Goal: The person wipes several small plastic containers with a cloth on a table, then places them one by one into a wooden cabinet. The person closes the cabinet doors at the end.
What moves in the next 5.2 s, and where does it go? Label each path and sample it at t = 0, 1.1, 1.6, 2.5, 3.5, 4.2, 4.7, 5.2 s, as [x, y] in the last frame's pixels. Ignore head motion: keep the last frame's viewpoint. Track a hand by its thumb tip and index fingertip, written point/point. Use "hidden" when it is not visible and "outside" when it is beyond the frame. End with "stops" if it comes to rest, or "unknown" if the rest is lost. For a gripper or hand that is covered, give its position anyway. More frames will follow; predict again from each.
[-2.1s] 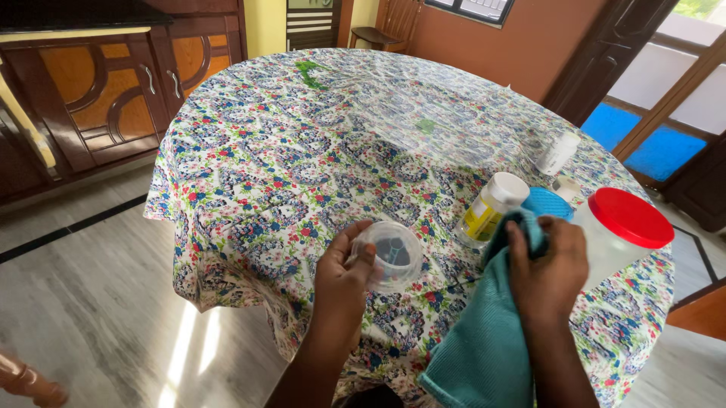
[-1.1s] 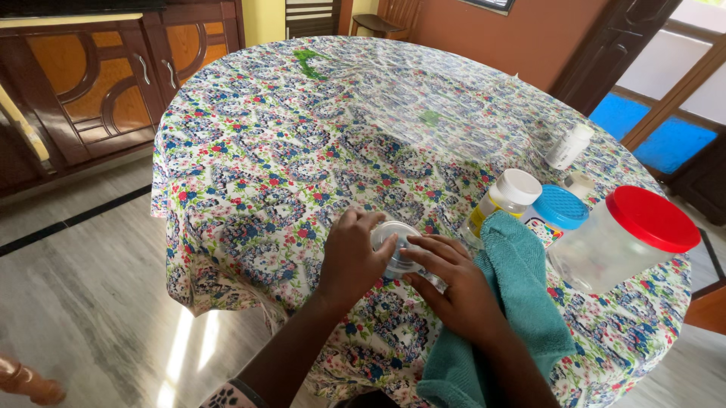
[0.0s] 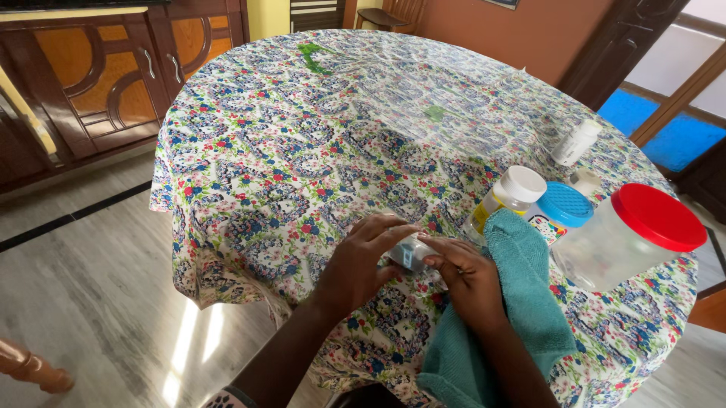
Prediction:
small round clear lidded container: [410, 250] [421, 253] [405, 273] [368, 266] [385, 193] stops
small white bottle with red-marked label: [584, 181] [584, 181] [584, 181] [584, 181] [526, 190] [507, 151] [514, 170] [463, 240]
left hand: [406, 278]/[415, 224] [399, 262]/[395, 224] [383, 268]/[389, 232] [335, 288]/[357, 260] [344, 292]/[353, 245] [342, 281]/[344, 233] [400, 256]/[393, 229] [443, 268]/[423, 230]
right hand: [433, 257]/[422, 238] [424, 269]/[449, 239] [409, 282]/[432, 248] [460, 215]/[467, 200] [519, 200]/[534, 177] [506, 171]/[515, 141] [494, 192]/[515, 163] [465, 241]/[471, 219]

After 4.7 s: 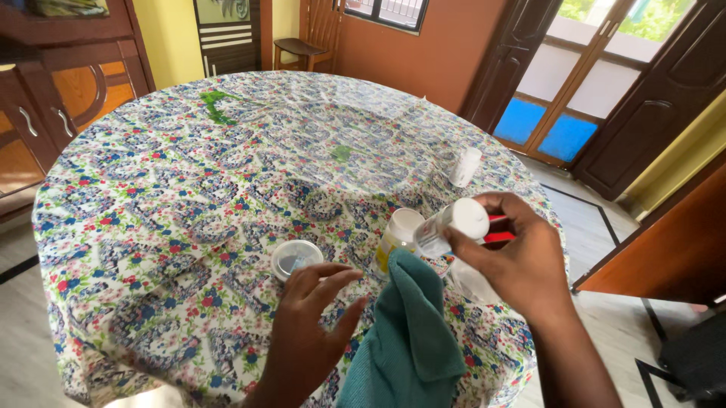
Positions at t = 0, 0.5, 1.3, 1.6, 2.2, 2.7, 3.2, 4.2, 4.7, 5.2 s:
teal cloth: [405, 338] [405, 338] [407, 363] [412, 372] [434, 359] [384, 379] [407, 388] [406, 385] [409, 374] [408, 394]
small white bottle with red-marked label: [450, 228] [402, 300] [410, 316] [406, 320] [392, 325] [380, 333] [398, 331] [407, 348] [399, 334] [398, 342]
left hand: [362, 304]/[355, 276] [406, 314]/[388, 275] [399, 313]/[399, 286] [402, 321]/[414, 284] [409, 366]/[401, 306] [405, 354]/[395, 302] [412, 345]/[409, 306] [405, 344]/[407, 322] [422, 342]/[410, 323] [431, 356]/[421, 329]
right hand: [451, 237]/[471, 208] [427, 286]/[435, 262] [422, 306]/[425, 281] [444, 296]/[434, 297] [512, 308]/[474, 291] [426, 334]/[417, 326] [434, 308]/[443, 314] [444, 301]/[454, 311] [447, 332]/[453, 329] [437, 357]/[447, 356]

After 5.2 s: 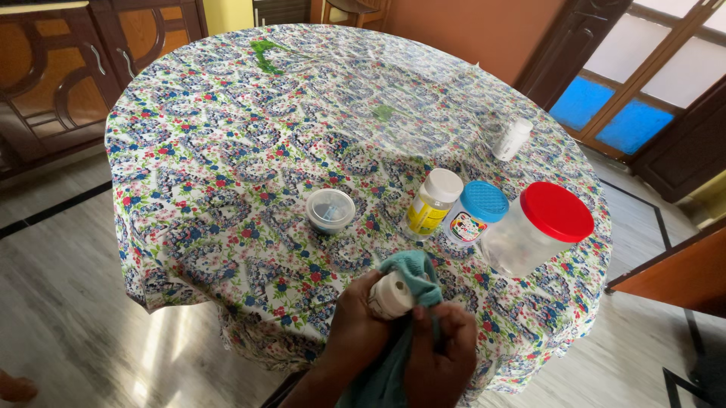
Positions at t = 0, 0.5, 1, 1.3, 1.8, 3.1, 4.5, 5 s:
teal cloth: [395, 346] [401, 356] [402, 354] [397, 349] [399, 361] [383, 363] [424, 310] [417, 313]
small white bottle with red-marked label: [390, 296] [396, 303] [401, 302] [397, 290] [397, 307] [397, 296] [378, 268] [387, 259]
left hand: [414, 307]/[405, 280] [410, 327]/[413, 291] [412, 321]/[411, 292] [400, 296]/[387, 274] [404, 337]/[403, 295] [399, 316]/[396, 270] [367, 252]/[389, 250] [375, 250]/[382, 243]
right hand: [419, 308]/[429, 308] [402, 318]/[441, 267] [398, 320]/[444, 272] [395, 301]/[440, 292] [399, 327]/[440, 297] [392, 312]/[442, 302] [399, 288]/[406, 257] [393, 284]/[403, 254]

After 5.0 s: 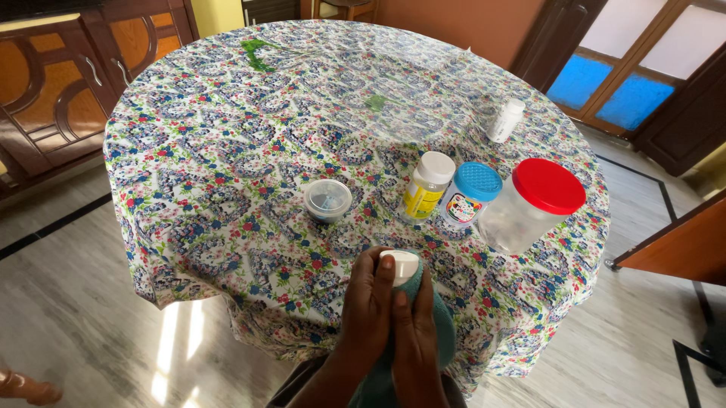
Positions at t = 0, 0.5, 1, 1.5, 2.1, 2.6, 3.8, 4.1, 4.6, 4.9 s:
teal cloth: [431, 323] [369, 351] [364, 359] [378, 359] [369, 369] [366, 361] [389, 328] [390, 318] [391, 307] [377, 283]
small white bottle with red-marked label: [398, 270] [400, 273] [384, 273] [381, 293] [391, 299] [387, 292] [364, 297] [314, 254] [312, 242] [297, 225]
left hand: [385, 261]/[393, 255] [385, 252]/[399, 246] [403, 260]/[366, 284] [401, 287]/[373, 292] [417, 314]/[401, 276] [407, 293]/[372, 292] [384, 296]/[355, 267] [332, 262]/[312, 231] [337, 256]/[311, 208] [340, 229]/[328, 182]
right hand: [405, 294]/[415, 265] [396, 295]/[390, 271] [356, 323]/[402, 268] [367, 345]/[369, 300] [375, 343]/[397, 284] [367, 324]/[393, 294] [426, 272]/[420, 290] [449, 242]/[477, 242] [443, 252]/[455, 245] [460, 226]/[461, 214]

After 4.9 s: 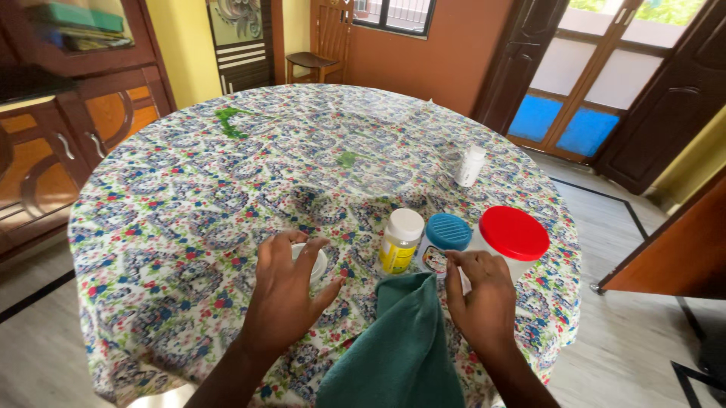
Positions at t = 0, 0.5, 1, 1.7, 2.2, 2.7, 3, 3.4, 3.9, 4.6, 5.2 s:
teal cloth: [397, 351] [397, 351] [397, 351] [397, 351] [397, 351] [397, 351] [397, 351] [391, 321] [391, 315] [382, 339] [392, 345]
small white bottle with red-marked label: [300, 281] [270, 245] stops
taller white pill bottle: [470, 165] [470, 165] [470, 165] [418, 89] [415, 35] [380, 208] [361, 255] [354, 267] stops
left hand: [340, 281]/[324, 239] [346, 196]/[349, 157] [334, 188]/[341, 150] [335, 186]/[343, 149] [330, 187]/[334, 151] [380, 270]/[368, 190] [385, 289]/[369, 239] [383, 295]/[357, 248] [383, 286]/[365, 242] [389, 297]/[377, 253] [388, 298]/[368, 254]
right hand: [452, 265]/[451, 253] [476, 161]/[475, 153] [456, 170]/[458, 138] [447, 157]/[456, 146] [464, 142]/[482, 118] [408, 250]/[441, 195] [409, 255]/[421, 233] [412, 260]/[416, 260] [426, 260]/[426, 258] [404, 279]/[406, 261] [408, 286]/[415, 269]

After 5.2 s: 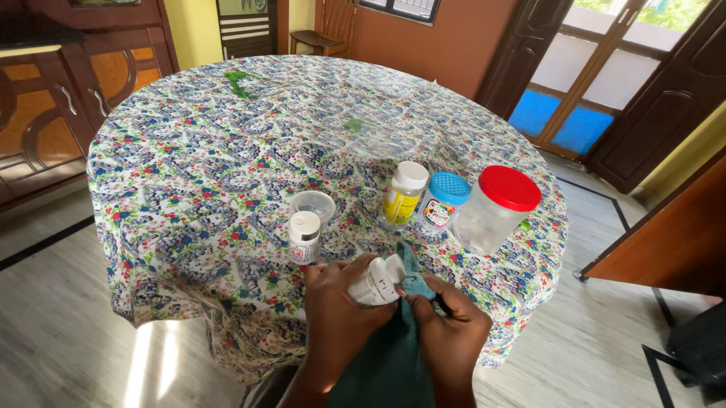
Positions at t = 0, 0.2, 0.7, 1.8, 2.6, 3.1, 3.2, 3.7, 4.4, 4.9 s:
teal cloth: [388, 346] [385, 341] [392, 366] [391, 362] [386, 365] [396, 348] [399, 350] [367, 375] [370, 380] [373, 370]
taller white pill bottle: [377, 281] [380, 283] [395, 275] [393, 265] [398, 259] [417, 262] [419, 260] [374, 262] [384, 272] [384, 286]
left hand: [393, 305]/[373, 258] [396, 307]/[385, 255] [399, 294]/[408, 254] [402, 297]/[377, 238] [401, 270]/[396, 259] [413, 282]/[415, 238] [415, 277]/[408, 233] [381, 261]/[380, 238] [399, 277]/[386, 247] [391, 287]/[409, 266]
right hand: [413, 292]/[420, 274] [407, 300]/[406, 273] [437, 266]/[424, 253] [459, 256]/[458, 250] [430, 261]/[419, 246] [457, 248]/[438, 240] [454, 249]/[433, 238] [370, 301]/[404, 250] [369, 304]/[412, 257] [373, 320]/[394, 267]

